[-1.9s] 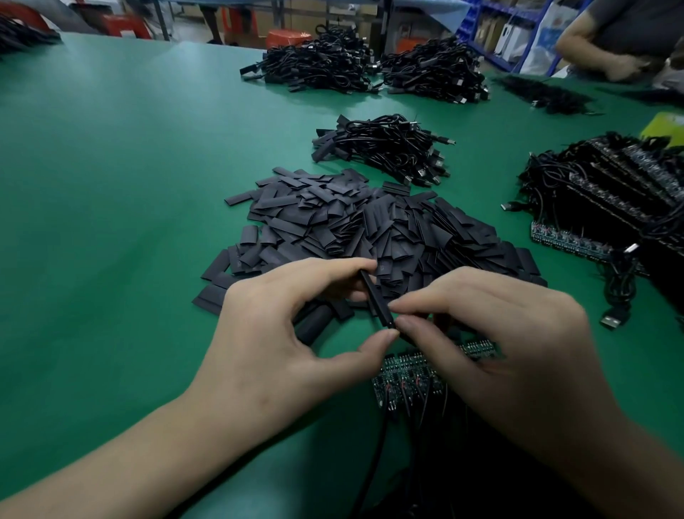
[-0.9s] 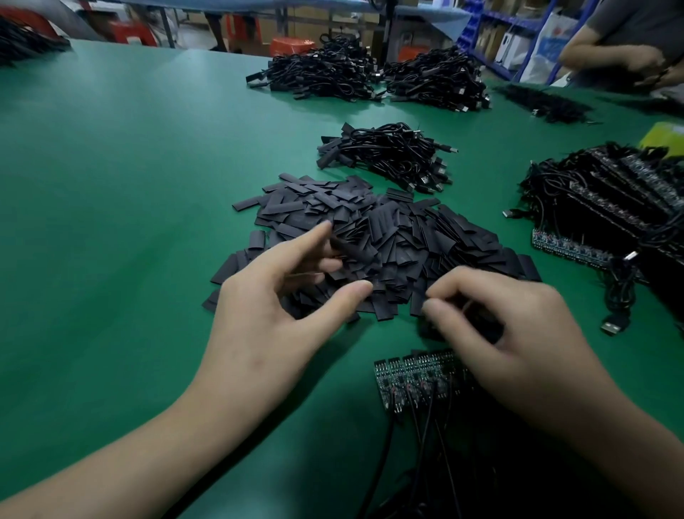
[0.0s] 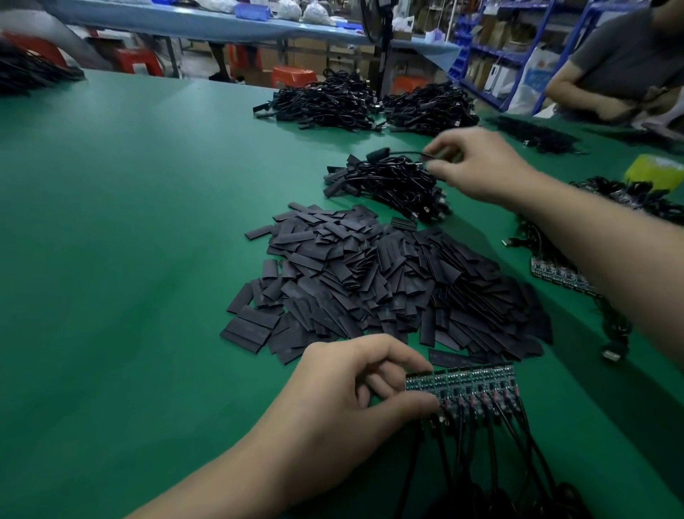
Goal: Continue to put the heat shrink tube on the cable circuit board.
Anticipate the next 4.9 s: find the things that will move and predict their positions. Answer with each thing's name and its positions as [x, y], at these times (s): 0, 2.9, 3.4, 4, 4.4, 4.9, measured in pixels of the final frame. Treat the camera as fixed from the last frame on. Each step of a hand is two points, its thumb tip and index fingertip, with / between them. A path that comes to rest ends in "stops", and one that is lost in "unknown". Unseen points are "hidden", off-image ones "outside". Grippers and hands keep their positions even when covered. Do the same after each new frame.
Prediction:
black USB cable with sleeved circuit board: [398, 154] [366, 178] [366, 178] hidden hidden hidden
strip of green circuit boards with black cables: [464, 393] [434, 413] stops
black USB cable with small green circuit board: [414, 387] [460, 282] [411, 332] [419, 335] [421, 341] [419, 352]
flat black heat shrink tube: hidden [374, 378] [385, 358] [370, 330] [378, 340] [383, 353]
left hand: [444, 400]/[436, 370] [399, 378]/[374, 359] [415, 378]/[400, 345] [386, 343]/[379, 319] [399, 357]/[387, 329] [400, 368]/[393, 338]
right hand: [425, 163]/[419, 159] [468, 283]/[483, 327] [406, 349]/[402, 383] [439, 324]/[442, 378] [438, 332]/[444, 385] [433, 337]/[437, 392]

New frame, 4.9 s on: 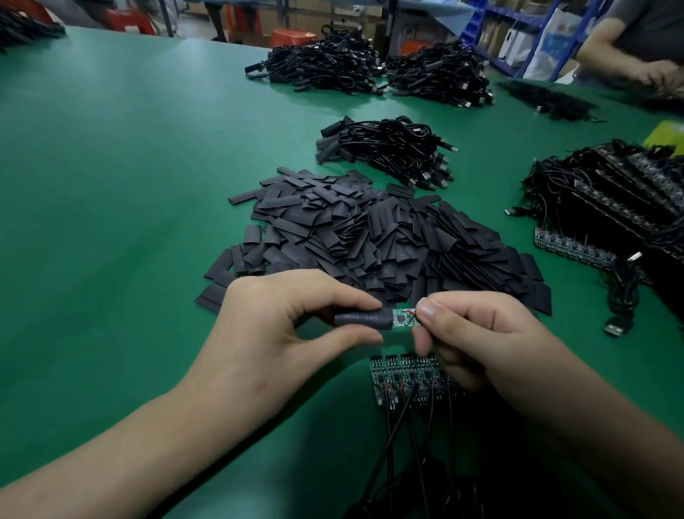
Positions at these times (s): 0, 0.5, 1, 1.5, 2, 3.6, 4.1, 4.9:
strip of green circuit boards with black cables: [417, 380] [417, 380] [417, 380] [417, 380] [417, 380] [417, 380] [417, 380] [428, 366]
black USB cable with small green circuit board: [404, 318] [395, 327] [394, 307] [392, 302] [391, 299] [380, 309] [389, 171] [363, 127]
flat black heat shrink tube: [364, 319] [369, 327] [360, 308] [361, 301] [372, 287] [365, 286] [370, 172] [327, 126]
black USB cable with small green circuit board: [377, 381] [377, 381] [377, 381] [377, 381] [377, 381] [377, 381] [377, 381] [386, 366]
left hand: [383, 334]/[376, 303] [391, 336]/[390, 311] [378, 319]/[379, 292] [377, 311]/[379, 286] [370, 294]/[357, 246] [388, 315]/[367, 242] [380, 305]/[348, 232] [415, 406]/[402, 344]
right hand: [419, 302]/[421, 360] [404, 317]/[393, 364] [416, 309]/[411, 311] [405, 312]/[406, 313] [408, 309]/[406, 320] [402, 327]/[393, 325] [446, 195]/[438, 187] [379, 260]/[368, 275]

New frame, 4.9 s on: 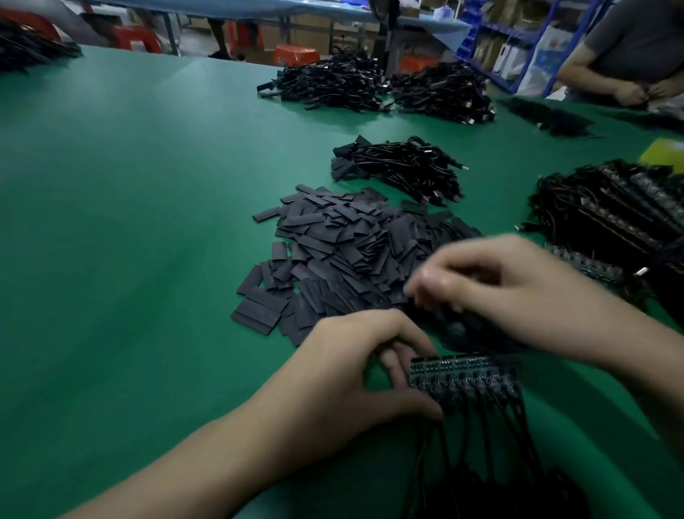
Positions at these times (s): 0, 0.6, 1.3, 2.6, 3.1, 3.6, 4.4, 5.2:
strip of green circuit boards with black cables: [466, 381] [460, 357] [456, 359] [455, 377] stops
black USB cable with small green circuit board: [418, 380] [404, 351] [408, 345] hidden hidden [460, 264] [433, 293] [424, 315]
flat black heat shrink tube: hidden hidden hidden hidden hidden hidden [395, 328] [383, 310]
black USB cable with small green circuit board: hidden [422, 352] [427, 349] [429, 373] stops
left hand: [449, 418]/[434, 359] [422, 366]/[424, 353] [427, 355]/[429, 326] [415, 307]/[444, 339] [385, 307]/[391, 293] [378, 322]/[379, 319] [400, 328]/[409, 312] [391, 324]/[386, 300]
right hand: [414, 281]/[399, 294] [417, 345]/[419, 348] [428, 349]/[426, 353] unknown

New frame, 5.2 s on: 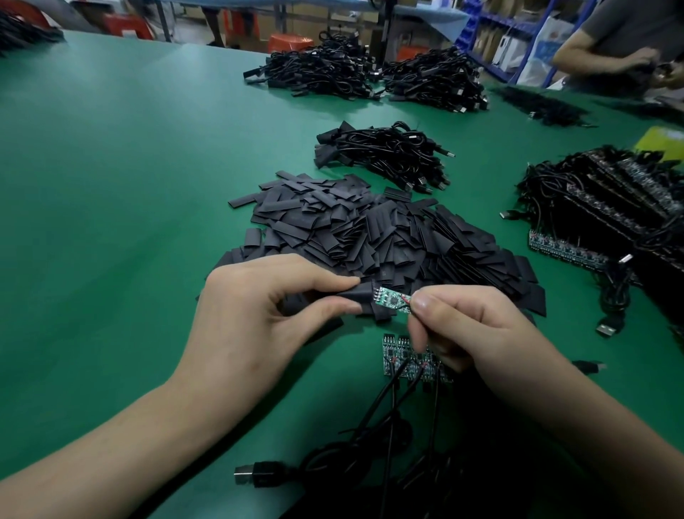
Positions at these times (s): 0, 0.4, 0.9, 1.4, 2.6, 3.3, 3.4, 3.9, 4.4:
black USB cable with small green circuit board: [393, 300] [390, 310] [395, 316] [391, 327] [395, 311] [392, 312] [392, 304] [379, 308] [375, 315]
flat black heat shrink tube: [351, 294] [349, 304] [357, 314] [364, 328] [364, 312] [362, 311] [363, 296] [362, 294] [359, 302]
left hand: [358, 308]/[355, 284] [360, 313]/[358, 290] [363, 330]/[364, 300] [374, 333]/[380, 308] [375, 317]/[382, 295] [375, 313]/[379, 293] [371, 306]/[373, 273] [365, 314]/[366, 272] [343, 303]/[363, 278]
right hand: [418, 294]/[415, 350] [408, 304]/[415, 363] [411, 303]/[426, 367] [399, 319]/[393, 370] [407, 310]/[398, 338] [397, 308]/[391, 345] [393, 303]/[391, 339] [380, 317]/[384, 344] [377, 322]/[385, 344]

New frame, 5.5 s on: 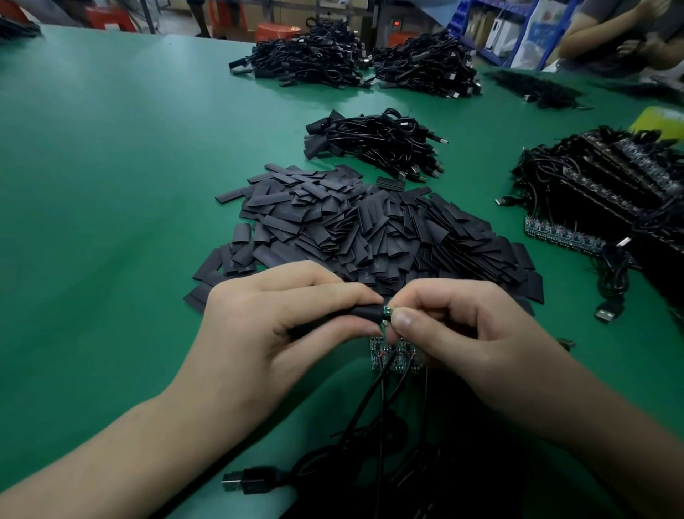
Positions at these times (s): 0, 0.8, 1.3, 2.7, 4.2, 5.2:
strip of green circuit boards with black cables: [398, 356] [398, 356] [398, 356] [398, 356] [398, 356] [421, 336]
black USB cable with small green circuit board: [385, 312] [379, 301] [362, 312] [383, 292] [392, 182] [348, 122]
flat black heat shrink tube: [359, 314] [361, 294] [351, 299] [365, 282] [370, 177] [310, 124]
black USB cable with small green circuit board: [376, 354] [376, 354] [376, 354] [376, 354] [376, 354] [384, 335]
left hand: [370, 319]/[374, 297] [367, 311]/[369, 266] [350, 318]/[368, 288] [369, 299]/[356, 255] [350, 277]/[316, 200] [404, 361]/[384, 324]
right hand: [392, 314]/[385, 349] [382, 307]/[389, 336] [368, 320]/[368, 333] [404, 293]/[404, 303] [447, 238]/[446, 256] [366, 186]/[357, 203]

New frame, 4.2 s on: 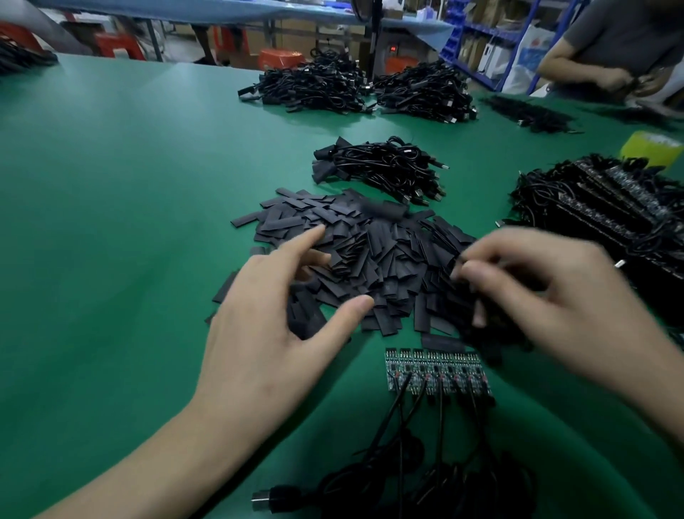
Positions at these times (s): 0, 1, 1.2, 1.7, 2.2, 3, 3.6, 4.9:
strip of green circuit boards with black cables: [436, 372] [437, 360] [429, 334] [433, 338] [444, 351] [473, 368] stops
black USB cable with small green circuit board: [404, 213] [359, 154] stops
flat black heat shrink tube: [385, 210] [324, 156] stops
black USB cable with small green circuit board: [392, 370] [401, 358] [387, 333] [390, 337] [376, 315] [502, 242] hidden [427, 282]
left hand: [369, 304]/[335, 230] [420, 382]/[400, 347] [403, 358]/[395, 327] [394, 350]/[394, 332] [401, 335]/[387, 306] [433, 398]/[338, 391] [391, 320]/[370, 342] [387, 334]/[379, 300]
right hand: [457, 267]/[456, 283] [380, 217]/[370, 231] [405, 344]/[403, 342] [400, 334]/[395, 340] [409, 342]/[406, 350] [472, 269]/[464, 287] unknown

